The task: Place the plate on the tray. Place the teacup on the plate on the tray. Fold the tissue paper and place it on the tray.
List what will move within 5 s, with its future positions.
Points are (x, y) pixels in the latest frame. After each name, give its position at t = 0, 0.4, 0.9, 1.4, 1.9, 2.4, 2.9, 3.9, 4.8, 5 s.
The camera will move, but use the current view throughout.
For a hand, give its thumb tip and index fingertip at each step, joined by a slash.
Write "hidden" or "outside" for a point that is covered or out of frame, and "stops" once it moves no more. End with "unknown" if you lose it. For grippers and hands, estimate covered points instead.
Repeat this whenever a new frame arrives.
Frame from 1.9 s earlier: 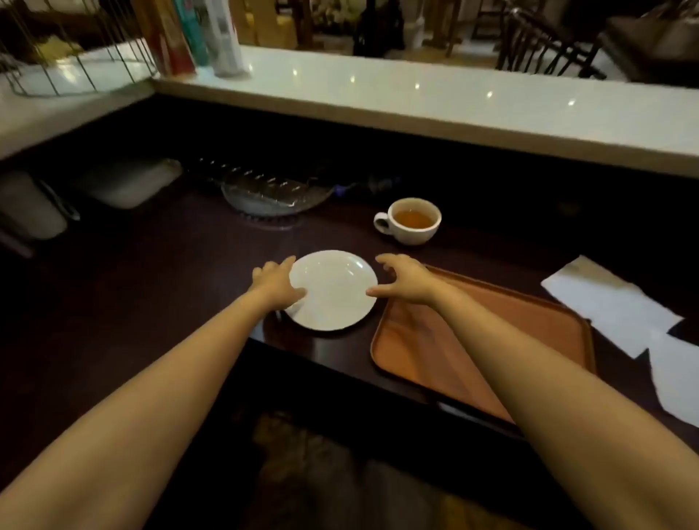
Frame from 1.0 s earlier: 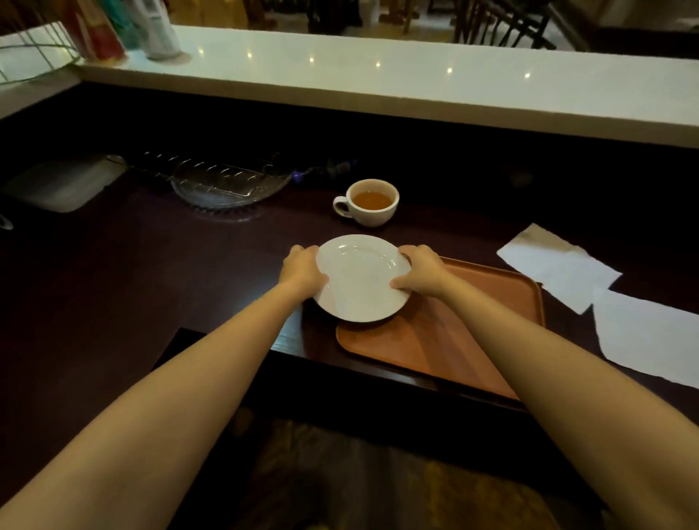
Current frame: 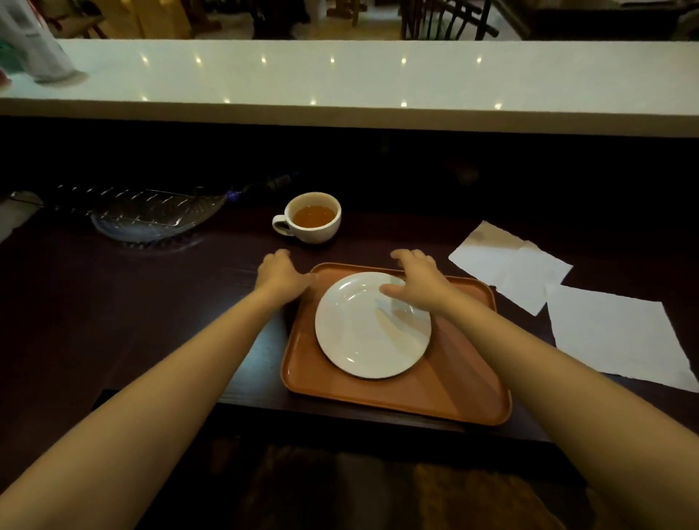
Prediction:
white teacup of tea: (313, 217) (313, 217) (315, 217) (331, 233) (366, 289) (377, 304) stops
white tissue paper: (615, 334) (615, 334) (615, 334) (615, 334) (615, 334) (615, 334) (615, 334) (597, 325) (572, 327) (572, 326)
left hand: (317, 274)/(285, 250) (303, 243)/(274, 202) (305, 240)/(294, 204) (322, 261)/(307, 218) (365, 325)/(342, 272) (376, 342)/(352, 289) (396, 237)/(381, 201) (610, 342)/(607, 321) (570, 310)/(583, 300) (577, 328)/(585, 315)
right hand: (379, 285)/(392, 249) (328, 249)/(348, 212) (313, 241)/(337, 208) (334, 261)/(352, 220) (373, 326)/(384, 271) (386, 340)/(392, 282) (445, 309)/(455, 264) (683, 360)/(680, 358) (612, 335)/(623, 330) (611, 346)/(626, 343)

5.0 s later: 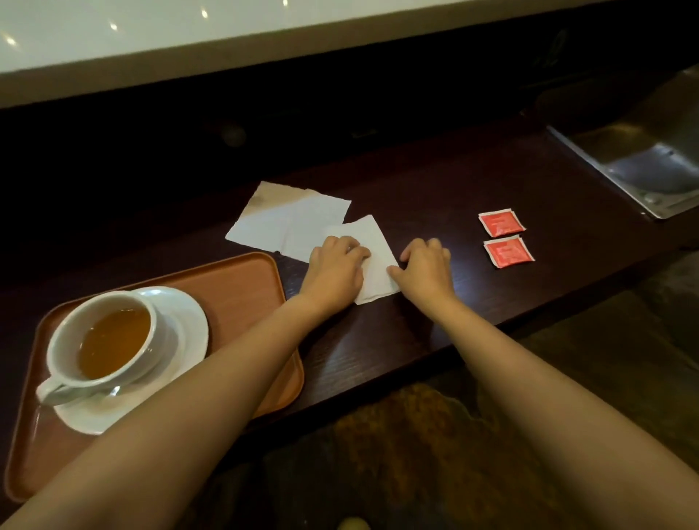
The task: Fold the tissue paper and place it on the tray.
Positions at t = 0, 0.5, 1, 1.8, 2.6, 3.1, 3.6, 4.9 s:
white tissue paper: (367, 259) (370, 252) (317, 161) (266, 305) (248, 316) stops
white tissue paper: (288, 221) (288, 221) (288, 221) (288, 221) (321, 239) (331, 250) (319, 251) (261, 317)
left hand: (358, 263)/(366, 247) (360, 228)/(368, 219) (285, 146)/(284, 142) (232, 354)/(215, 316) (336, 284)/(341, 249) (330, 275)/(308, 243) (339, 278)/(330, 268) (240, 358)/(224, 335)
right hand: (391, 267)/(404, 259) (380, 229)/(373, 222) (314, 94)/(316, 99) (234, 281)/(234, 267) (348, 260)/(344, 255) (355, 231)/(342, 222) (333, 231)/(313, 210) (226, 280)/(218, 270)

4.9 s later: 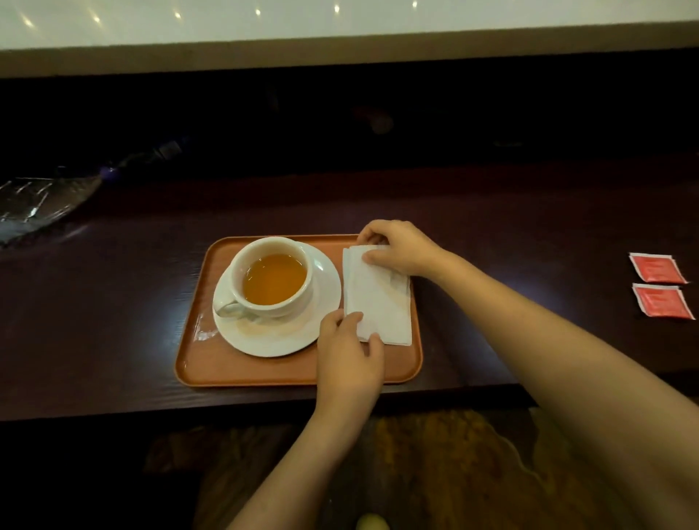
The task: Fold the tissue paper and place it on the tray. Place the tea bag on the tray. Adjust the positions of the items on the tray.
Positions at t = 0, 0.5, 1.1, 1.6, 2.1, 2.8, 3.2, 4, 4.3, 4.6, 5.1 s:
white tissue paper: (379, 295) (375, 275) (375, 275) (375, 275) (375, 275) (375, 275) (375, 275) (375, 275) (375, 275) (382, 286) (378, 283)
red tea bag packets: (660, 286) (660, 286) (678, 293) (691, 283) (665, 269) (643, 254) (545, 246) (373, 352) (375, 358) stops
left hand: (373, 325)/(359, 301) (469, 310)/(458, 278) (672, 326)/(649, 289) (680, 293)/(681, 255) (662, 281)/(654, 251) (641, 242)/(640, 233) (544, 230)/(534, 229) (375, 356)/(376, 322) (378, 358)/(377, 319) (382, 302)/(381, 278) (377, 291)/(377, 270)
right hand: (363, 253)/(356, 242) (476, 251)/(480, 224) (681, 322)/(695, 288) (689, 297)/outside (673, 280)/(671, 254) (645, 265)/(656, 231) (558, 266)/(554, 224) (374, 365)/(366, 328) (381, 351)/(373, 321) (393, 303)/(389, 274) (383, 296)/(380, 262)

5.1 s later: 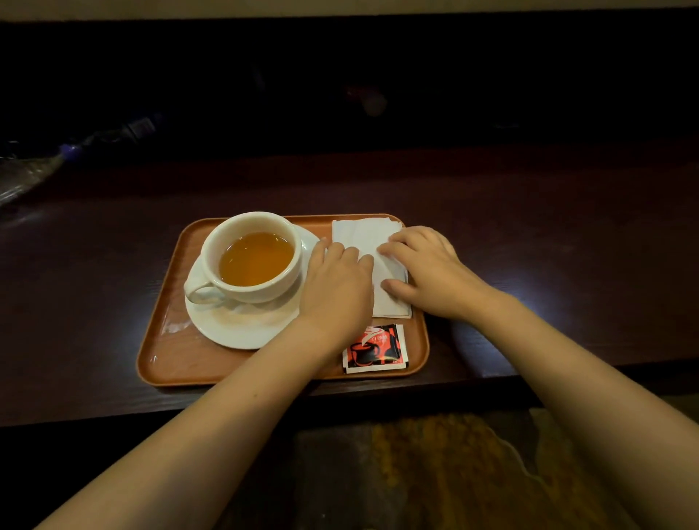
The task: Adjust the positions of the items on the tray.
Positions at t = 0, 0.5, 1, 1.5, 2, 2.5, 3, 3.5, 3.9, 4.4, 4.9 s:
white tissue paper: (375, 268) (370, 267) (370, 267) (363, 266) (369, 270) (371, 281) (334, 267) stops
red tea bag packets: (376, 348) (376, 346) (386, 344) (397, 345) stops
left hand: (375, 273)/(374, 252) (360, 350)/(360, 304) (368, 344)/(365, 300) (369, 323)/(356, 289) (378, 316)/(364, 280) (382, 317)/(367, 290) (217, 303)/(181, 256) (210, 296)/(183, 253) (177, 256)/(200, 267) (192, 248)/(202, 285) (179, 248)/(190, 282)
right hand: (382, 280)/(378, 244) (388, 361)/(374, 313) (396, 344)/(387, 312) (387, 290)/(375, 273) (384, 253)/(370, 230) (350, 238)/(326, 235) (282, 276)/(281, 214) (268, 289)/(280, 230) (326, 262)/(325, 245) (325, 279)/(328, 255) (311, 278)/(320, 246)

